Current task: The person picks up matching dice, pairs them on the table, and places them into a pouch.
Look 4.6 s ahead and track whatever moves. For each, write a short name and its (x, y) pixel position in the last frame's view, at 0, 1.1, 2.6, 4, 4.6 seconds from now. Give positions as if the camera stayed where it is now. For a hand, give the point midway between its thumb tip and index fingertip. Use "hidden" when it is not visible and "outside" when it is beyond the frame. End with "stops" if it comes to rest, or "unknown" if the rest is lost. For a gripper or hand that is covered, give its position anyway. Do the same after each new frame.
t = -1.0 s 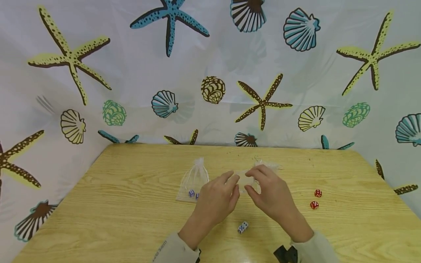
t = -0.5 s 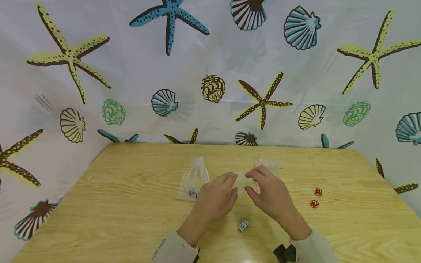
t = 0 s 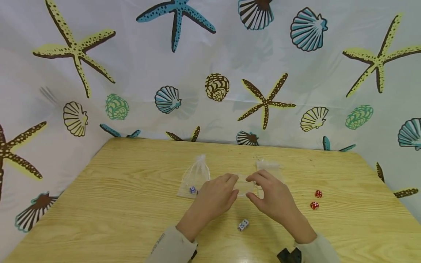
white die: (245, 223) (245, 223) (248, 223) (246, 189) (244, 190)
right hand: (232, 182) (233, 206) (234, 215) (230, 185) (229, 184)

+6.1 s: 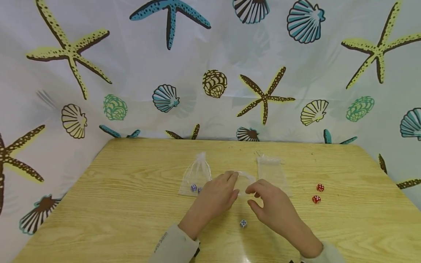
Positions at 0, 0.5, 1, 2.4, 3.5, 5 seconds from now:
white die: (243, 223) (243, 223) (242, 224) (246, 206) (241, 191) (236, 179)
left hand: (225, 177) (224, 176) (223, 176) (224, 176) (225, 176) (219, 169)
right hand: (233, 192) (227, 207) (226, 212) (232, 199) (235, 182) (239, 174)

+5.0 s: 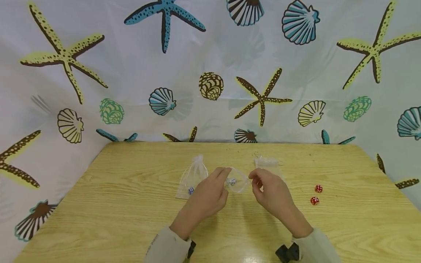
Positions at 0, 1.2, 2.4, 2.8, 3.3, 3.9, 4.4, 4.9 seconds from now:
sheer white drawstring pouch: (237, 181) (235, 181) (237, 191) (238, 186) (236, 189) (235, 184) stops
white die: hidden (229, 183) (234, 203) (235, 193) (232, 201) stops
white die: (233, 182) (234, 183) (239, 204) (239, 194) (237, 201) stops
left hand: (216, 172) (206, 173) (189, 170) (189, 170) (191, 169) (196, 162) (205, 177) (205, 189)
right hand: (237, 176) (246, 173) (261, 169) (262, 168) (260, 167) (247, 159) (234, 174) (232, 184)

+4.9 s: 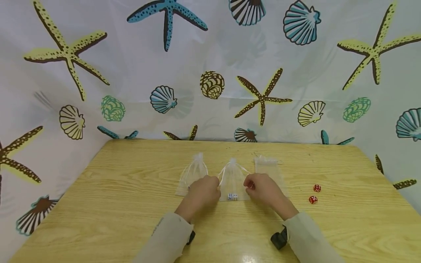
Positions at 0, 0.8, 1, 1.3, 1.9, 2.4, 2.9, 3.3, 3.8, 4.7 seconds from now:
sheer white drawstring pouch: (233, 182) (229, 173) stops
red die: (313, 199) (313, 199) (313, 199) (313, 199) (313, 199) (313, 199) (313, 198) (312, 199) (307, 200) (261, 217)
left hand: (205, 187) (217, 178) (224, 175) (234, 173) (245, 175) (249, 176) (246, 180) stops
right hand: (232, 182) (244, 186) (252, 186) (266, 187) (285, 192) (293, 194) (290, 194) (289, 195) (284, 195) (244, 211)

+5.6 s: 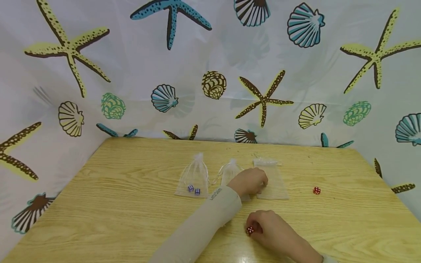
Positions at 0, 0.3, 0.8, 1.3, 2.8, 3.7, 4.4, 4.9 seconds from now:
red die: (316, 191) (316, 191) (316, 191) (316, 191) (316, 188) (309, 193) (290, 204) (274, 215)
right hand: (234, 223) (235, 221) (241, 217) (267, 205) (293, 185) (287, 190) (269, 199) (256, 208)

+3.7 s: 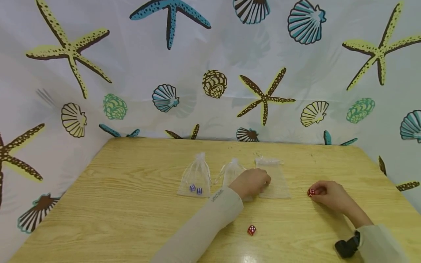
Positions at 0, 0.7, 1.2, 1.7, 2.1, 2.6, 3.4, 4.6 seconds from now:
red die: (311, 192) (292, 203) (276, 214) (264, 223) (260, 228) stops
right hand: (289, 188) (271, 198) (258, 207) (247, 216) (243, 220) (243, 221) (246, 221) (250, 223)

